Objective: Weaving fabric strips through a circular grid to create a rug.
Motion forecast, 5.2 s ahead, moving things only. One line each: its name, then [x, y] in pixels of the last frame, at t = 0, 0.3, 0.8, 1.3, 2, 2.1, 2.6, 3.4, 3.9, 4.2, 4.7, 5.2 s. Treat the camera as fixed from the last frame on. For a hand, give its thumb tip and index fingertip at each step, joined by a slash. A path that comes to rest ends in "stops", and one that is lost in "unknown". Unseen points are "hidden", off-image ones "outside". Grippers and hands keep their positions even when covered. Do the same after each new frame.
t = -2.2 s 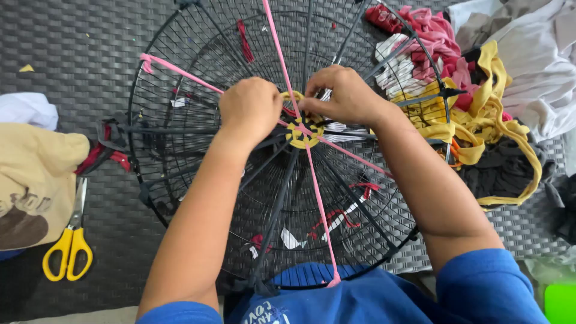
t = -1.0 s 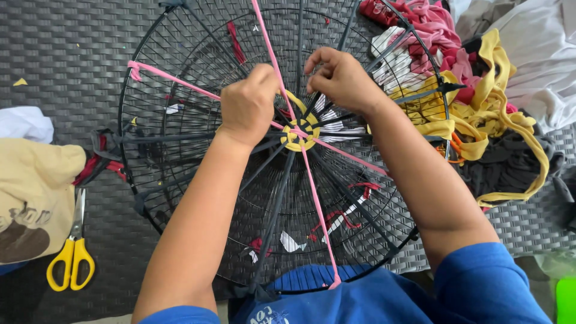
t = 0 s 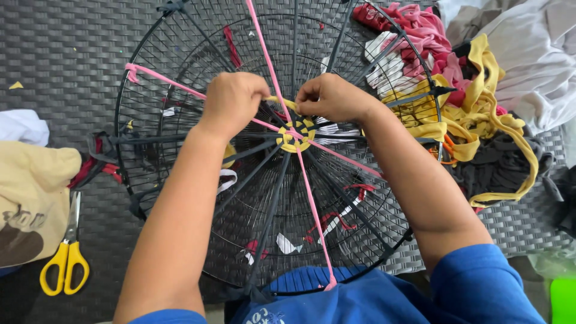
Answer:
yellow fabric strip: [275, 99] [264, 101] [221, 106] [223, 109] [271, 121] [267, 121] [278, 118] [277, 119] [265, 121] [266, 126] [266, 128] [263, 131]
left hand: [257, 87]/[267, 97] [259, 99]/[259, 107] [278, 105]/[276, 107] [269, 124]/[263, 128] [267, 128]/[264, 121] [272, 125]/[269, 122] [280, 119]/[276, 126] [280, 122]/[274, 122] [276, 128]/[269, 126] [278, 136]/[272, 131] [269, 135]/[264, 132] [248, 148]/[258, 145]
right hand: [299, 111]/[300, 111] [299, 107]/[300, 105] [300, 112]/[303, 108] [291, 114]/[286, 109] [290, 101]/[279, 85] [283, 120]/[276, 109] [287, 109]/[294, 106] [290, 119]/[290, 120] [284, 115]/[286, 110] [285, 127]/[269, 115] [290, 125]/[284, 116] [286, 120]/[284, 103]

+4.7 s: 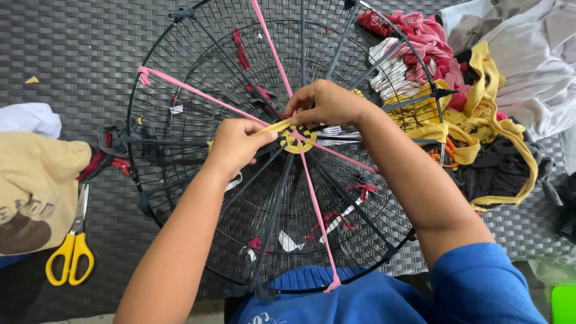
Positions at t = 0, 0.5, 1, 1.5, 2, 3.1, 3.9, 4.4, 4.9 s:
yellow fabric strip: [272, 129] [269, 131] [273, 110] [272, 82] [272, 133] [326, 160] [291, 160] [319, 145] [281, 144]
left hand: [274, 136]/[269, 133] [254, 147]/[264, 144] [328, 131]/[321, 139] [289, 153]/[307, 141] [237, 119]/[236, 118] [308, 170]/[319, 163] [278, 124]/[278, 130] [279, 125]/[271, 129] [280, 129]/[279, 131]
right hand: [295, 127]/[289, 118] [291, 122]/[290, 105] [284, 92]/[272, 103] [268, 61]/[254, 56] [252, 110]/[253, 106] [287, 140]/[294, 138] [308, 173]/[308, 171] [328, 147]/[336, 149] [288, 156]/[293, 157]

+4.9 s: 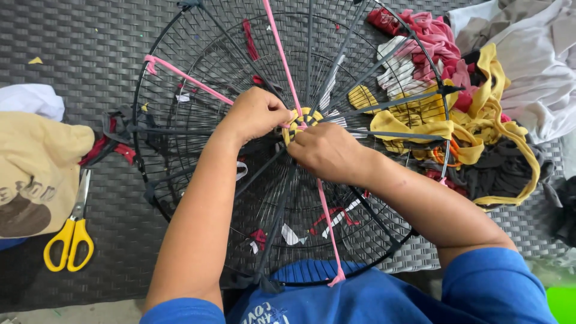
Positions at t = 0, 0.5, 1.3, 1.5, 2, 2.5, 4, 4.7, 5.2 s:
yellow fabric strip: [288, 137] [292, 146] [344, 134] [362, 122] [309, 101] [282, 134] [334, 135] [295, 134] [292, 142]
left hand: [287, 122]/[285, 124] [289, 128]/[287, 128] [285, 136]/[288, 126] [280, 128]/[289, 120] [283, 127]/[288, 122] [291, 126]/[292, 121] [289, 125]/[291, 116] [273, 138]/[264, 143] [288, 139]/[288, 140]
right hand: [295, 149]/[299, 151] [304, 157]/[305, 161] [366, 145]/[353, 133] [386, 127]/[385, 120] [314, 99]/[309, 108] [258, 151]/[255, 145] [360, 135]/[358, 135] [300, 142]/[306, 140] [295, 154]/[307, 159]

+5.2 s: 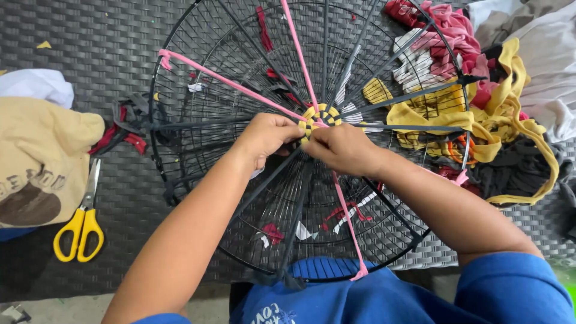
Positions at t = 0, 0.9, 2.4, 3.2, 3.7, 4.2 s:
yellow fabric strip: [306, 135] [314, 145] [307, 150] [341, 100] [328, 103] [285, 132]
round black wire grid with fabric spokes: [320, 122] [321, 119] [308, 112] [306, 114] stops
left hand: [302, 132]/[301, 133] [302, 123]/[298, 128] [294, 127]/[294, 122] [288, 123]/[292, 126] [285, 124]/[291, 127] [288, 128]/[290, 124]
right hand: [310, 147]/[322, 153] [331, 158]/[341, 161] [313, 163]/[309, 157] [387, 74]/[387, 59] [349, 91]/[352, 84] [294, 155]/[282, 157]

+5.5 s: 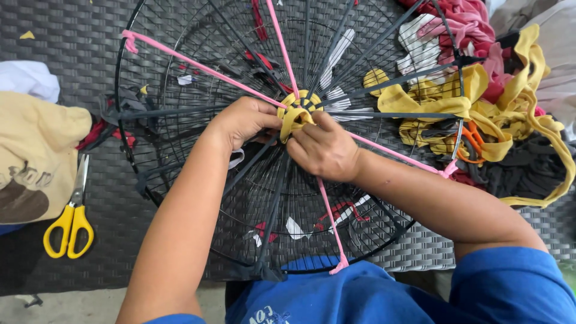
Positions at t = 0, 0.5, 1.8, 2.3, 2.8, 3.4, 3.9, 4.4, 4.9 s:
yellow fabric strip: [292, 121] [289, 119] [305, 152] [355, 133] [324, 144] [313, 147] [314, 130] [323, 129] [351, 111]
left hand: [281, 126]/[282, 119] [283, 126]/[282, 123] [284, 133]/[285, 122] [286, 140]/[286, 123] [288, 134]/[286, 125] [290, 121]/[288, 119] [294, 120]/[292, 117] [296, 124]/[296, 122] [295, 121]/[298, 122]
right hand: [291, 139]/[294, 142] [289, 139]/[292, 142] [314, 149]/[333, 157] [293, 152]/[308, 153] [320, 139]/[341, 147] [309, 133]/[327, 137] [323, 130]/[333, 138] [334, 131]/[345, 140] [370, 109]/[379, 119]

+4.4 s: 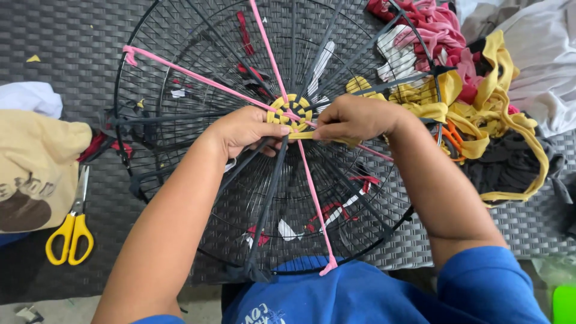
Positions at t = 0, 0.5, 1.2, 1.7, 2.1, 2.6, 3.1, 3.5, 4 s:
yellow fabric strip: [311, 135] [338, 117] [328, 84] [317, 110] [311, 124] [310, 114] [304, 160] [304, 152] [297, 129]
left hand: [287, 131]/[287, 130] [286, 129]/[289, 129] [320, 99]/[318, 91] [338, 88]/[344, 68] [326, 98]/[330, 101] [315, 104]/[315, 91] [320, 124]/[313, 124] [318, 123]/[312, 124] [300, 116]/[299, 118]
right hand: [322, 136]/[333, 144] [355, 114]/[364, 123] [350, 88]/[347, 96] [337, 82]/[337, 86] [334, 92]/[339, 106] [334, 133]/[331, 137] [329, 128]/[318, 126] [328, 134]/[318, 124] [335, 137]/[329, 135]

